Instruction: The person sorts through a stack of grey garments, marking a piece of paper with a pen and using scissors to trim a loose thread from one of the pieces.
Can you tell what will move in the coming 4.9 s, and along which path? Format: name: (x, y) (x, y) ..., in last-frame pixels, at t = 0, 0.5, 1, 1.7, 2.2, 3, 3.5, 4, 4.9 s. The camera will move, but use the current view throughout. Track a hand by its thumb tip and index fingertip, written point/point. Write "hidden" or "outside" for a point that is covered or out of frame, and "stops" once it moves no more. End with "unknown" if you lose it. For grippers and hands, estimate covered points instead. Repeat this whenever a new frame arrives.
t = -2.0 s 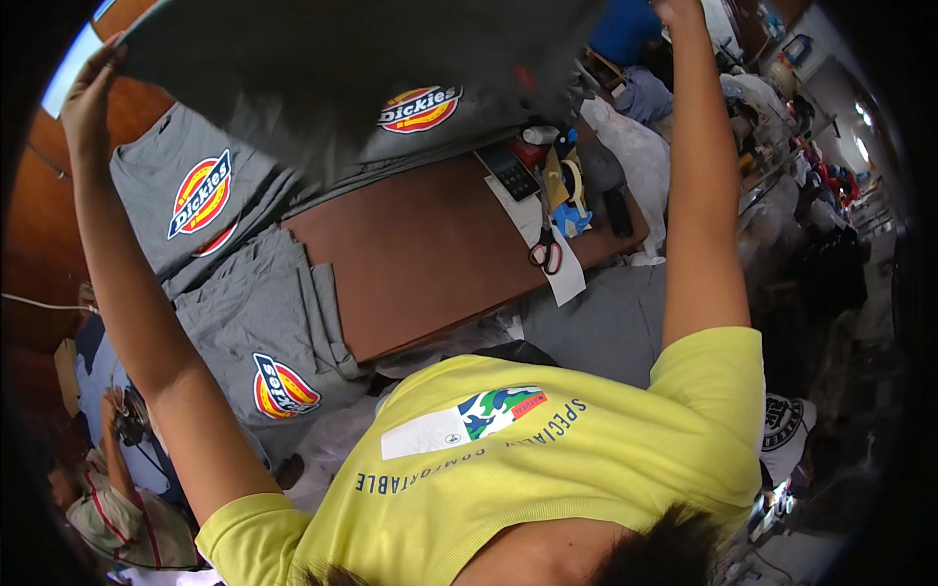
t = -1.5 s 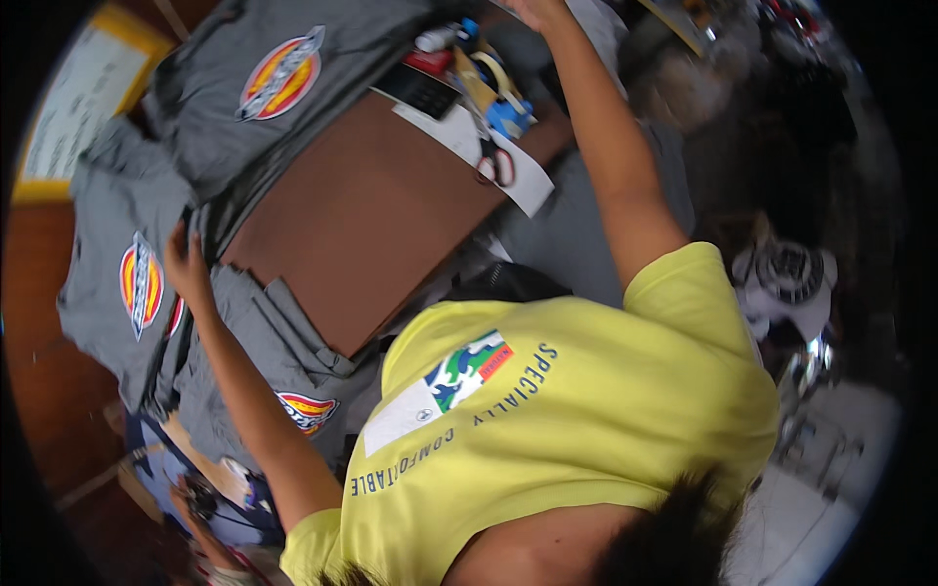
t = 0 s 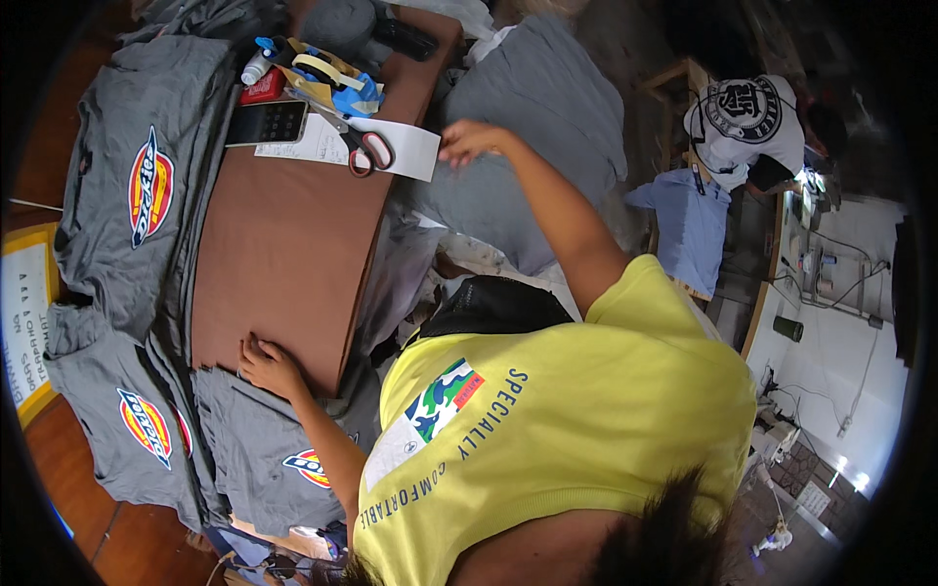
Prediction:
large stack of grey garments: (539, 125) (538, 133) (588, 155) (608, 252) (537, 345) (272, 340) (275, 323) (272, 312) (261, 297)
left hand: (260, 344)/(246, 338) (271, 322)/(255, 313) (545, 246)/(556, 217) (554, 346)/(580, 328) (373, 514)/(361, 498) (349, 464)/(334, 455) (302, 408)/(278, 410) (254, 290)/(269, 265) (273, 293)/(278, 294)
right hand: (446, 163)/(436, 154) (480, 143)/(461, 141) (599, 211)/(582, 183) (625, 220)/(624, 219) (764, 159)/(740, 123) (388, 210)/(377, 183) (335, 229)/(308, 210) (228, 206)/(221, 182) (207, 203)/(201, 193)

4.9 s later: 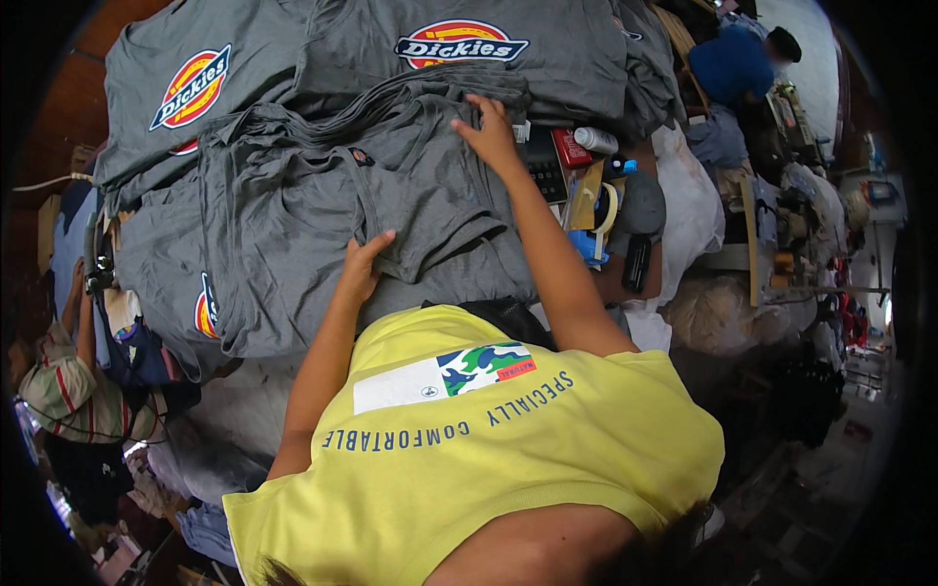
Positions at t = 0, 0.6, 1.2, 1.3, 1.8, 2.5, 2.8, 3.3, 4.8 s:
large stack of grey garments: (374, 212) (367, 212) (366, 207) (365, 206) (364, 208) (360, 204) (361, 209) (358, 221) (436, 453)
left hand: (385, 229)/(375, 221) (367, 218)/(384, 216) (369, 219)/(384, 217) (363, 218)/(384, 216) (376, 221)/(384, 218) (356, 220)/(379, 221) (358, 235)/(380, 223) (354, 269)/(386, 256) (150, 360)/(148, 322)
right hand: (451, 125)/(460, 113) (452, 121)/(464, 109) (418, 125)/(426, 110) (402, 155)/(402, 139) (432, 114)/(436, 98) (395, 273)/(383, 253) (451, 271)/(432, 224) (426, 252)/(412, 226) (388, 425)/(412, 397)

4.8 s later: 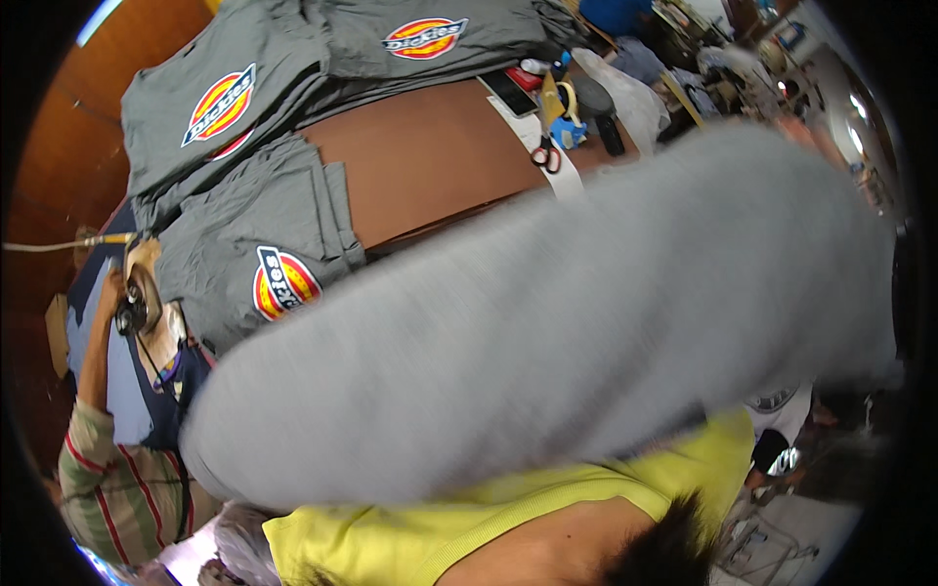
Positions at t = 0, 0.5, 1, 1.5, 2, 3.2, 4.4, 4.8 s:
large stack of grey garments: (542, 337) (426, 154) stops
pen: hidden hidden hidden hidden (557, 151) (587, 172) (584, 162) (555, 175)
red-handled scissors: (545, 146) (564, 149) (573, 151) (535, 131) stops
white paper strip: (541, 146) (541, 146) (541, 146) (570, 167) stops
left hand: (227, 257)/(230, 222) (324, 181)/(310, 165) (327, 185)/(317, 166) (327, 184)/(316, 166) (328, 182)/(317, 166) (427, 181)/(421, 185) (476, 184)/(469, 142) (516, 191)/(523, 142)
right hand: (510, 231)/(523, 200) (528, 141)/(534, 132) (569, 177)/(567, 163) (539, 127)/(545, 115) (557, 131)/(552, 119) (568, 147)/(568, 156) (566, 137)/(553, 150) (548, 146)/(530, 166)

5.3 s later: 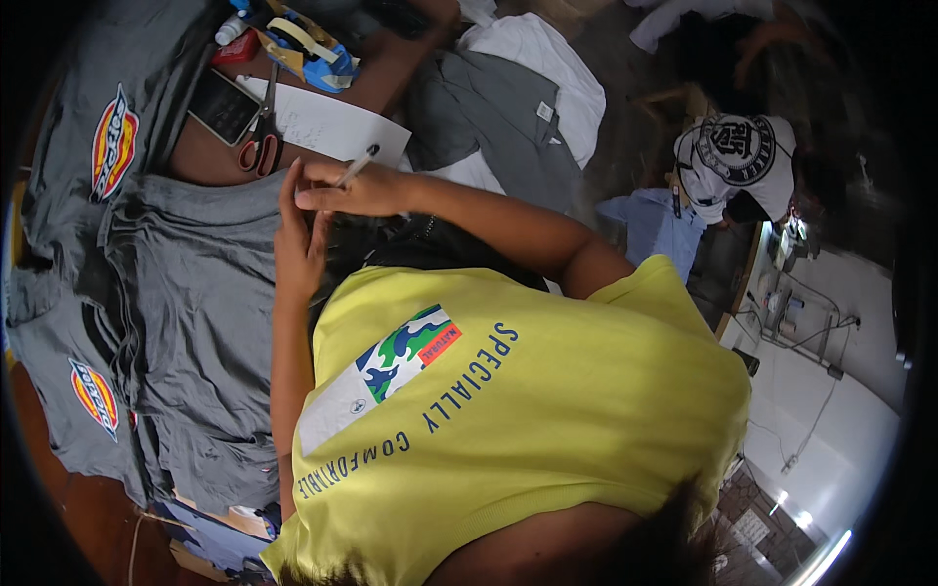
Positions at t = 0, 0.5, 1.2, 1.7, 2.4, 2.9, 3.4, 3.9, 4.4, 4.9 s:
small bundle of grey garments: (491, 120) (482, 125) (681, 151) (235, 414) (259, 475) (220, 343) (215, 320) (221, 318) (227, 304) (230, 316)
pen: (352, 170) (325, 130) (325, 130) (325, 130) (325, 130) (325, 130) (325, 130) (325, 130) (325, 130) (327, 147)
left hand: (324, 204)/(296, 163) (305, 149)/(297, 121) (464, 194)/(406, 81) (64, 431)/(49, 416) (328, 547)/(300, 524) (163, 366)/(144, 368) (175, 350)/(157, 353) (168, 335)/(160, 318) (173, 330)/(159, 321) (218, 258)/(200, 242)
right hand: (309, 204)/(306, 200) (536, 98)/(541, 99) unknown

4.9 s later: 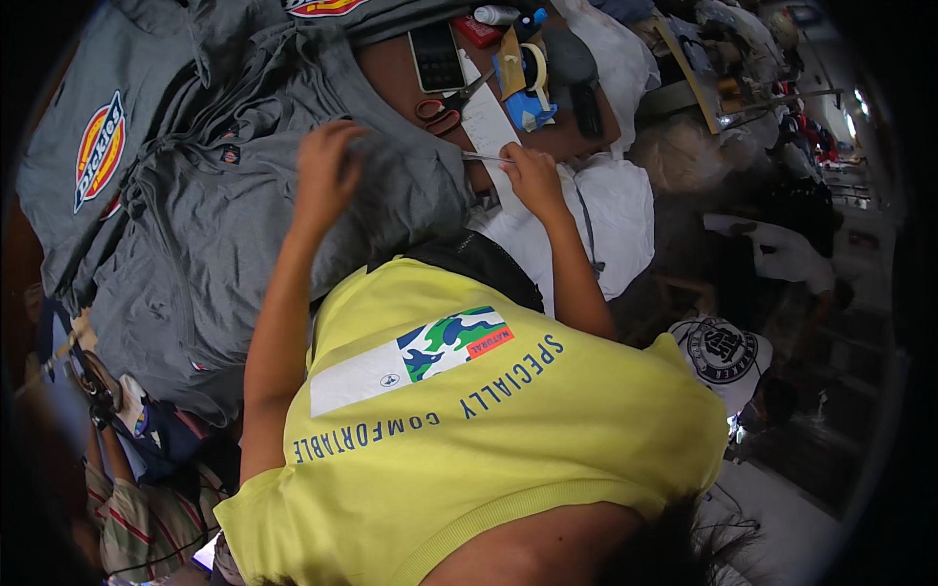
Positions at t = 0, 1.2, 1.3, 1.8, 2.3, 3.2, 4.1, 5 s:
small bundle of grey garments: (300, 205) (300, 205) (300, 205) (300, 205) (300, 205) (300, 205) (292, 215) (316, 191)
pen: (488, 158) (506, 119) (505, 119) (505, 116) (483, 156) (471, 87) hidden hidden
left hand: (356, 155)/(359, 130) (390, 202)/(388, 194) (391, 202)/(389, 193) (392, 200)/(388, 192) (417, 194)/(401, 146) (226, 286)/(206, 279) (200, 306)/(183, 308) (239, 218)/(220, 197)
right hand: (503, 168)/(504, 160) (467, 111)/(482, 127) (467, 112)/(482, 127) (467, 110)/(482, 124) (468, 128)/(441, 162) (474, 110)/(465, 96) (400, 116)/(423, 109) (345, 105)/(371, 90)

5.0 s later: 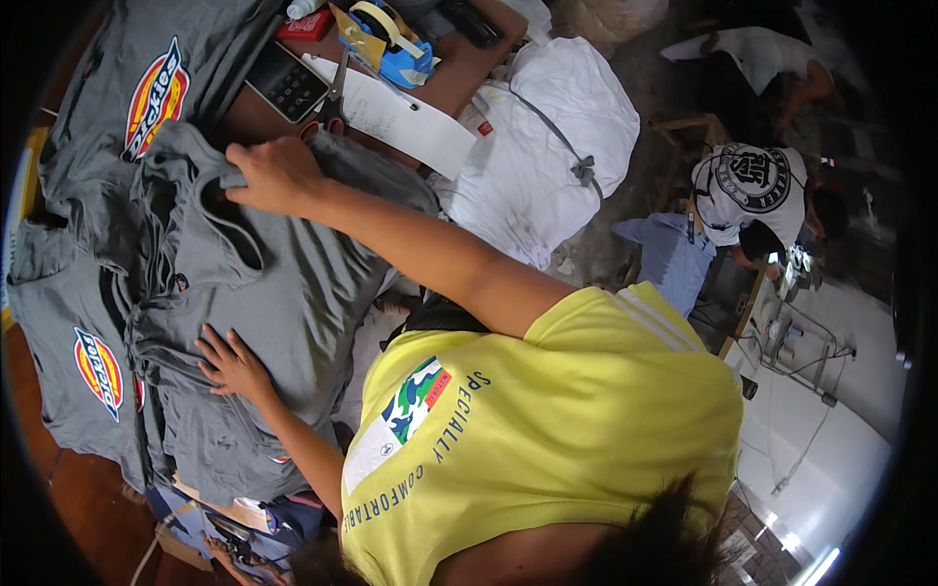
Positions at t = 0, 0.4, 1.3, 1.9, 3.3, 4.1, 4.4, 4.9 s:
small bundle of grey garments: (271, 271) (283, 272) (274, 296) (287, 328) (261, 303) (263, 304) (263, 299) (265, 282)
left hand: (231, 331)/(206, 325) (232, 342)/(204, 341) (263, 418)/(257, 419) (280, 408)/(263, 416) (268, 444)/(271, 438) (267, 441)/(256, 449) (301, 386)/(288, 381) (296, 389)/(288, 382)
right hand: (231, 196)/(243, 164) (268, 142)/(261, 113) (366, 164)/(356, 147) (354, 162)/(264, 105) (375, 161)/(382, 157) (391, 185)/(374, 156) (386, 185)/(371, 163) (434, 56)/(433, 56)

